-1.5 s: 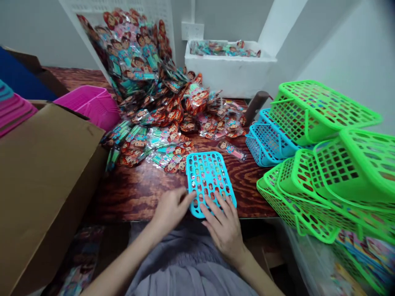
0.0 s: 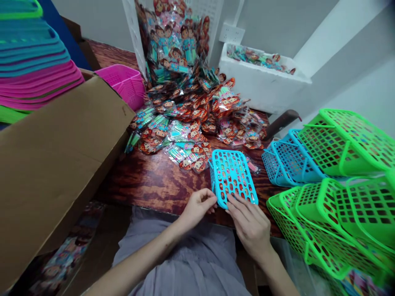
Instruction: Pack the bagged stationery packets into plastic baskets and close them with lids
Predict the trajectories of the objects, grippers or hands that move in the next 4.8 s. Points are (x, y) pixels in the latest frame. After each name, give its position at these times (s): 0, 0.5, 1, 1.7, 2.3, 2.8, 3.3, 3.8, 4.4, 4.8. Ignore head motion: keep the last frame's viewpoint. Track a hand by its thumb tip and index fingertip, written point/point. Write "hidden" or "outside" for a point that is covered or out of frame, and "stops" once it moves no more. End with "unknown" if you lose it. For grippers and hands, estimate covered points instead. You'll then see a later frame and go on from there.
left hand: (220, 196)/(215, 202) (217, 193)/(213, 195) (221, 205)/(219, 202) (212, 196)/(211, 206) (219, 198)/(215, 206) (214, 176)/(209, 185) (209, 153)/(209, 156) (209, 153)/(208, 154) (232, 153)/(232, 150) (235, 152)/(230, 153)
right hand: (230, 210)/(224, 204) (232, 211)/(226, 204) (233, 209)/(227, 203) (228, 210)/(224, 206) (227, 210)/(222, 202) (227, 207)/(222, 197) (223, 208)/(223, 197) (223, 206)/(219, 194) (241, 182)/(247, 169) (255, 188)/(251, 180)

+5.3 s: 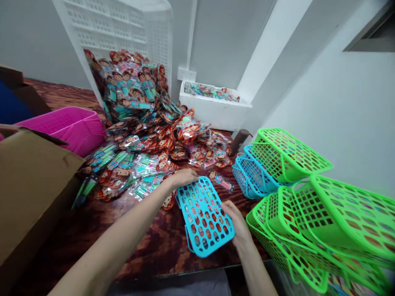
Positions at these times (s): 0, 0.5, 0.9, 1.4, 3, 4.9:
blue lidded basket filled with packets: (204, 215) (205, 219) (203, 219) (199, 222) (173, 255) (351, 161)
left hand: (200, 179)/(195, 182) (214, 179)/(206, 183) (216, 182)/(206, 185) (208, 186)/(200, 187) (150, 213)/(159, 216) (134, 221)/(139, 218)
right hand: (221, 204)/(225, 211) (220, 202)/(218, 204) (217, 199)/(215, 200) (206, 190)/(212, 196) (217, 238)/(201, 232) unknown

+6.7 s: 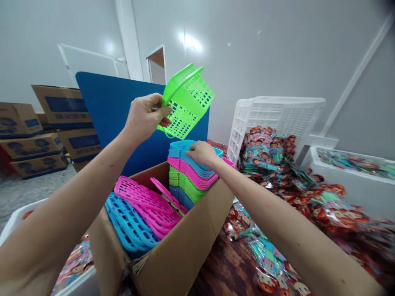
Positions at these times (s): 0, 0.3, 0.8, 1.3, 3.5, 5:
empty green plastic basket: (186, 102) (159, 86) (119, 65) (163, 110) (215, 157) (215, 157)
empty blue plastic basket: (188, 149) (188, 145) (190, 142) (186, 145) outside outside
bunch of bagged stationery packets: hidden hidden hidden hidden (300, 275) outside
left hand: (172, 110)/(170, 111) (147, 101)/(144, 101) (120, 90)/(119, 92) (161, 126)/(162, 128) unknown
right hand: (188, 151)/(191, 156) (194, 142)/(197, 145) (195, 138)/(197, 140) (192, 139)/(195, 141) outside outside

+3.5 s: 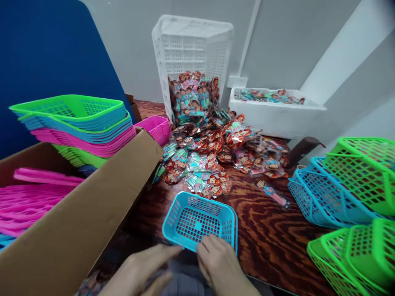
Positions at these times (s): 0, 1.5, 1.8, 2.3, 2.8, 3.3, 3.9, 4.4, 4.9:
empty blue plastic basket: (200, 224) (277, 200) stops
bunch of bagged stationery packets: (207, 186) (209, 213) (213, 224) (213, 234) (211, 244) (210, 238) (206, 241) (206, 243) (206, 245)
right hand: (202, 247)/(201, 257) (217, 205)/(216, 194) (222, 215)/(216, 201) (226, 228)/(223, 223) (228, 238)/(223, 237) (216, 243)/(214, 241) (212, 243)/(214, 247) (225, 260)/(210, 243) (217, 253)/(207, 247)

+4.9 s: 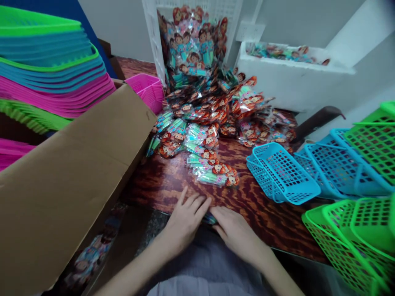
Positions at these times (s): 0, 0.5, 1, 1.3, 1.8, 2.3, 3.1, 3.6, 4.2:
bunch of bagged stationery packets: (209, 218) (204, 214) (204, 212) (205, 211) (204, 211) (203, 219) (201, 218) (207, 223) (206, 224)
left hand: (197, 215)/(211, 201) (198, 212)/(198, 215) (196, 212)/(197, 213) (197, 211)/(198, 213) (196, 211)/(197, 213) (192, 217)/(198, 216) (185, 214)/(199, 190) (193, 215)/(199, 217) (191, 217)/(199, 216)
right hand: (218, 223)/(208, 218) (204, 175)/(201, 168) (211, 178)/(212, 178) (211, 183)/(210, 174) (218, 189)/(218, 185) (216, 216)/(209, 207) (206, 218)/(202, 205) (219, 184)/(215, 176) (224, 211)/(216, 195)

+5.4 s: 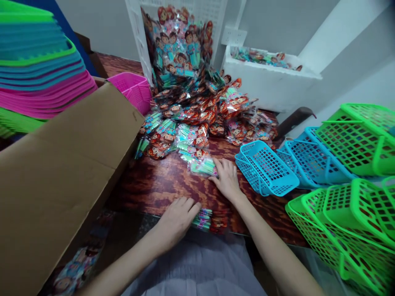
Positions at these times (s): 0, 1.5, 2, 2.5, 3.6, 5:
bagged stationery packet with cartoon girl: (208, 168) (213, 187) (213, 194) (222, 189) (216, 199) (209, 194)
right hand: (210, 178)/(213, 161) (223, 198)/(216, 192) (221, 193)/(221, 197) (225, 179)/(229, 183) (222, 202)/(220, 203) (215, 194)/(211, 191)

